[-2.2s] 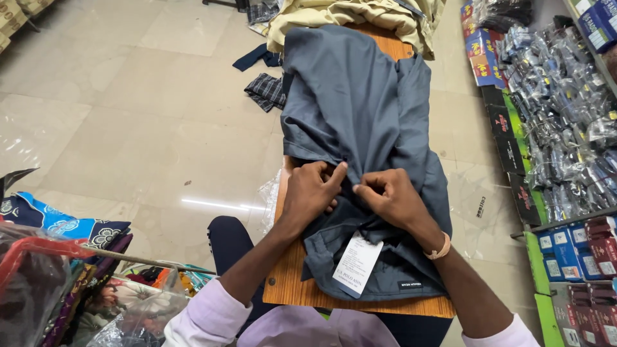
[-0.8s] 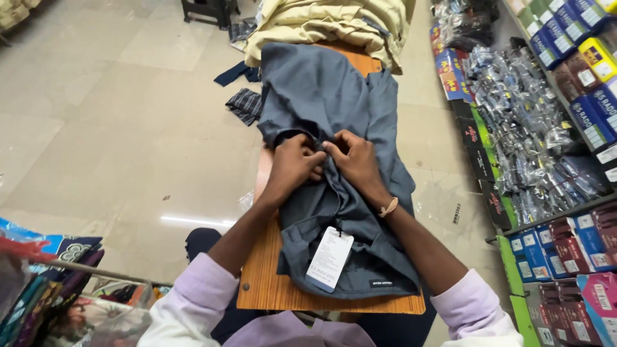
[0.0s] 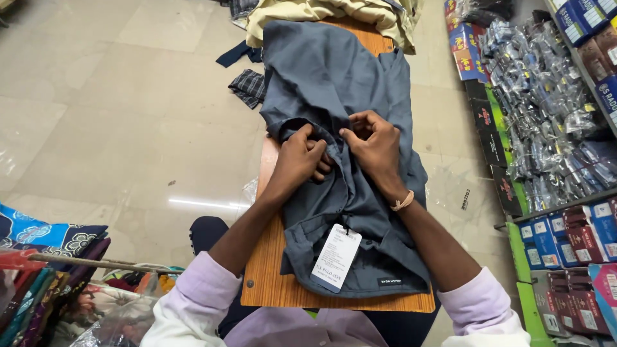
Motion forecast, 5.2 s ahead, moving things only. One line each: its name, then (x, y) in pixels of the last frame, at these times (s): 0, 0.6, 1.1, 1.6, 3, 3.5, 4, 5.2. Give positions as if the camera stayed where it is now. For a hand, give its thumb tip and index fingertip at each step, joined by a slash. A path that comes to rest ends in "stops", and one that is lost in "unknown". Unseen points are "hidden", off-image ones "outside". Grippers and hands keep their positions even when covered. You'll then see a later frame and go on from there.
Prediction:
right hand: (343, 130)/(351, 120) (336, 132)/(342, 121) (336, 134)/(341, 124) (338, 133)/(344, 122) (334, 140)/(338, 134) (336, 138)/(337, 132) (341, 136)/(342, 132) (340, 134)/(340, 137)

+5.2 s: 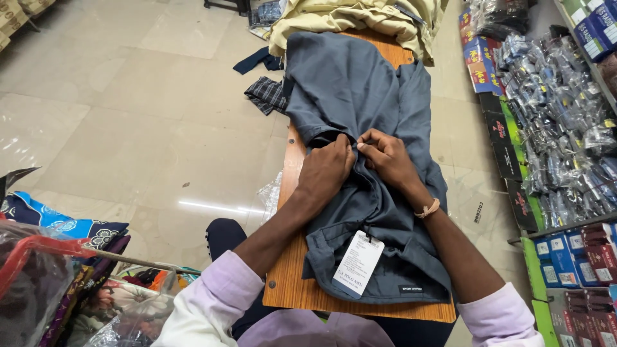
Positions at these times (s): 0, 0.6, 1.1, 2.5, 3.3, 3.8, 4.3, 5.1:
left hand: (353, 149)/(343, 151) (357, 146)/(345, 146) (356, 149)/(344, 148) (345, 146)/(339, 143) (308, 120)/(304, 99) (306, 94)/(305, 88) (328, 10)/(328, 4) (347, 68)/(348, 20)
right hand: (360, 143)/(359, 147) (365, 142)/(363, 147) (365, 144)/(364, 147) (365, 151)/(366, 152) (378, 138)/(377, 143) (397, 137)/(393, 143) (398, 139)/(393, 141) (357, 156)/(364, 157)

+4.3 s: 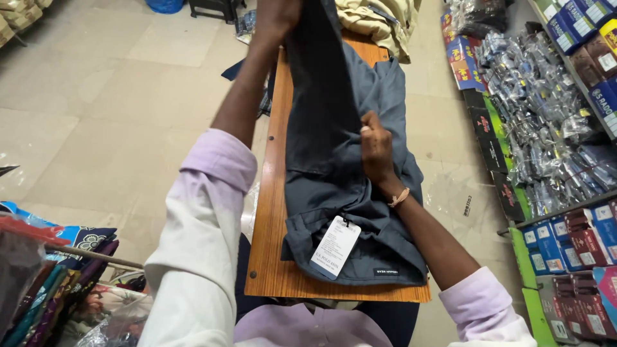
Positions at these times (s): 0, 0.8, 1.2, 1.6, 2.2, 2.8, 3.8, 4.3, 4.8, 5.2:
left hand: (300, 5)/outside (321, 60)/(319, 14) (337, 126)/(315, 119) (316, 125)/(311, 128) (312, 126)/(309, 123) (324, 121)/(319, 119) (329, 119)/(324, 118) stops
right hand: (370, 123)/(365, 126) (333, 142)/(340, 144) (335, 146)/(343, 140) (342, 127)/(349, 121) (346, 115)/(350, 123) (335, 119)/(351, 123) (335, 116)/(348, 113) stops

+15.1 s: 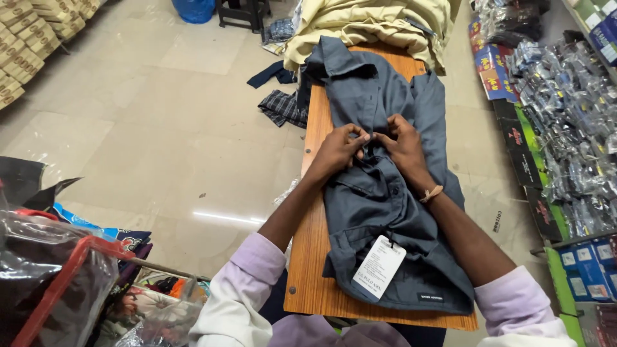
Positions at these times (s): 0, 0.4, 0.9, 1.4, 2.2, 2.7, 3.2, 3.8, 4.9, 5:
dark blue-grey button-up shirt with white tag: (388, 173) (386, 169) (389, 169) (386, 173) (385, 171) (386, 170) (387, 168) (387, 185) (381, 184) (380, 183)
left hand: (368, 137)/(364, 139) (364, 130)/(359, 134) (360, 129)/(357, 131) (364, 133)/(360, 129) (365, 133)/(359, 133) (364, 131)/(357, 134) (363, 117)/(359, 113) (368, 113)/(363, 110) (363, 104)/(351, 106) (363, 104)/(351, 105)
right hand: (375, 133)/(389, 125) (371, 124)/(390, 119) (367, 134)/(372, 132) (370, 133)/(376, 132) (371, 134)/(376, 134) (370, 135)/(376, 135) (372, 137)/(378, 143) (381, 138)/(379, 145) (365, 116)/(375, 113) (365, 117)/(375, 113)

